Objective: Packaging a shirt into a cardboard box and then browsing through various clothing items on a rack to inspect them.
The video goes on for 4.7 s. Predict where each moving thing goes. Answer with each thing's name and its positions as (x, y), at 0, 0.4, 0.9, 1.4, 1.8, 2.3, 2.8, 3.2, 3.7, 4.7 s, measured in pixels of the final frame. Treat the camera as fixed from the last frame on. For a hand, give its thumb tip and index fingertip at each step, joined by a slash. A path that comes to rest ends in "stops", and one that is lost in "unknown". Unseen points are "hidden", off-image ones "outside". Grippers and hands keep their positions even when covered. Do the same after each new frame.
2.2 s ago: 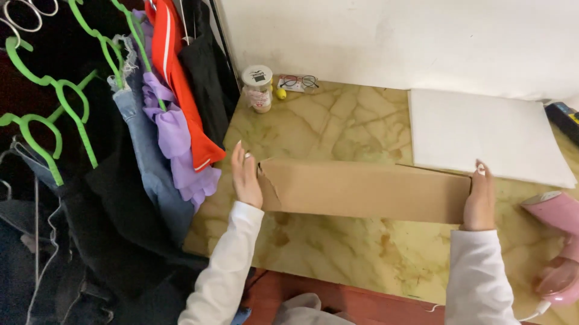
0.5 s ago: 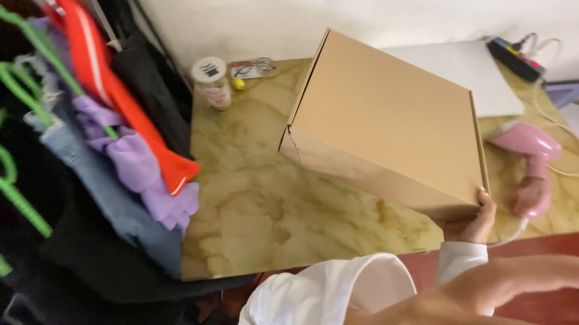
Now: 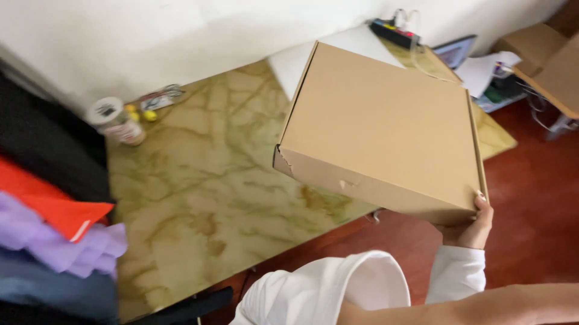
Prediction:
brown cardboard box: (382, 131) (497, 167) outside outside outside outside outside outside (544, 108) (488, 132)
right hand: (477, 197)/(473, 188) outside outside outside outside outside outside outside outside (553, 108)/(550, 114)

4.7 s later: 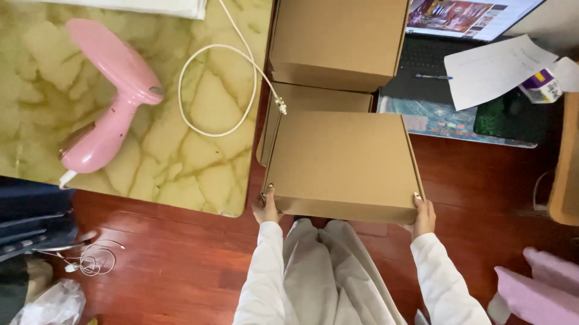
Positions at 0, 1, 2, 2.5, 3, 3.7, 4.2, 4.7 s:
brown cardboard box: (342, 164) (324, 129) (329, 131) stops
left hand: (276, 183)/(260, 194) (263, 142)/(254, 155) (285, 151)/(270, 165) (308, 146)/(297, 155) (331, 135)/(335, 128) (311, 142)/(314, 133) (285, 47)/(290, 72) (228, 14)/(236, 50)
right hand: (416, 195)/(416, 198) (380, 169)/(380, 169) (375, 171)/(380, 174) (388, 168)/(380, 167) (481, 154)/(468, 147) outside outside (486, 224)/(483, 214)

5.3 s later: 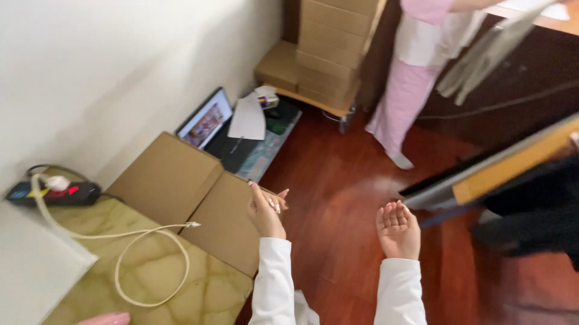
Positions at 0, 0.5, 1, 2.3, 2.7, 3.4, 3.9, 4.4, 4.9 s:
left hand: (250, 181)/(270, 207) (410, 233)/(408, 250) (478, 224)/(475, 228) (519, 124)/(517, 125) (569, 99)/(572, 106) outside outside outside outside
right hand: (403, 208)/(399, 206) outside outside outside/(577, 228) outside outside outside outside outside

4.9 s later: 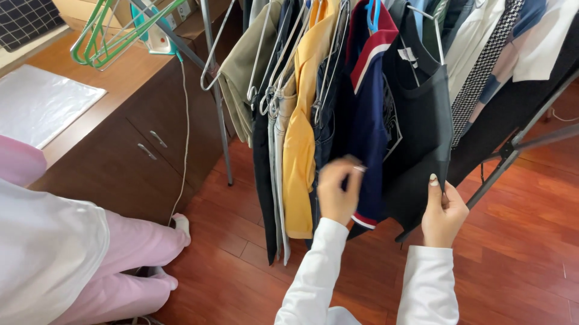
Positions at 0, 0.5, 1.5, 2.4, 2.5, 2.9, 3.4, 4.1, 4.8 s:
black graphic T-shirt: (418, 131) (402, 131) (422, 113) (405, 107) (404, 101) (413, 110) (419, 142) (433, 142) (433, 142)
yellow shirt: (300, 131) (311, 122) (342, 129) (331, 139) (331, 139) (331, 139) (331, 139) (331, 139) hidden
left hand: (357, 168)/(360, 171) (324, 166)/(305, 148) (347, 175)/(345, 177) (386, 149)/(395, 132) (396, 153)/(407, 137) (424, 160)/(427, 141) (496, 220)/(497, 199) (566, 252)/(565, 238) outside
right hand: (436, 181)/(434, 179) (435, 173)/(436, 173) (447, 88)/(460, 61) (436, 120)/(452, 76) (432, 126)/(453, 84) (428, 162)/(431, 143) (463, 231)/(459, 221) outside outside

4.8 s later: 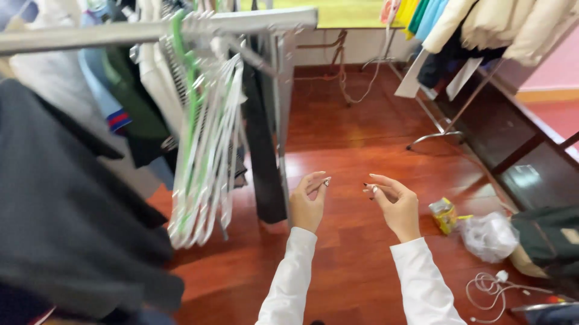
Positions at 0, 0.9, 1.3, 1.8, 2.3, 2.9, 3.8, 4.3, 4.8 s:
left hand: (325, 185)/(325, 174) (363, 87)/(358, 83) (348, 56)/(347, 54) (317, 22)/(314, 24) (284, 3)/(289, 6) outside (179, 1)/(180, 4) outside/(160, 2) (151, 0)/outside
right hand: (372, 191)/(371, 176) (423, 83)/(417, 81) (400, 55)/(395, 54) (356, 16)/(351, 17) outside outside outside outside outside

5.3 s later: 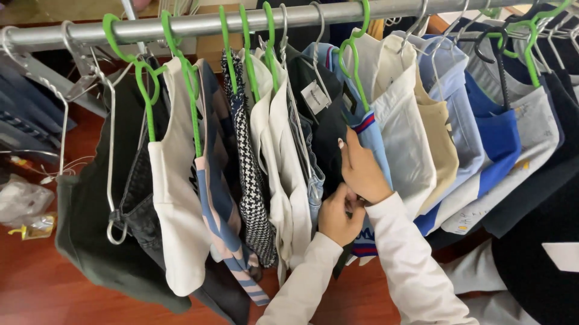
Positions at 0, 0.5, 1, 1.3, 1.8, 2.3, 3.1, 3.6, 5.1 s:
green and black shirt: (331, 144) (350, 176) (369, 221) (360, 219) (375, 256) (350, 242) (342, 270) (371, 301) (382, 300)
left hand: (360, 202)/(353, 204) (369, 230)/(367, 236) (375, 189)/(375, 169) (362, 168)/(359, 164) (395, 188)/(410, 206) (454, 149)/(436, 161) (524, 100)/(484, 100) (482, 101)/(449, 96) (446, 273)/(431, 245)
right hand: (345, 144)/(340, 125) (375, 180)/(372, 161) (385, 204)/(380, 186) (391, 226)/(385, 219) (392, 236)/(392, 236) (367, 218)/(368, 218) (358, 241)/(351, 243) (367, 228)/(388, 241) (424, 216)/(399, 198)

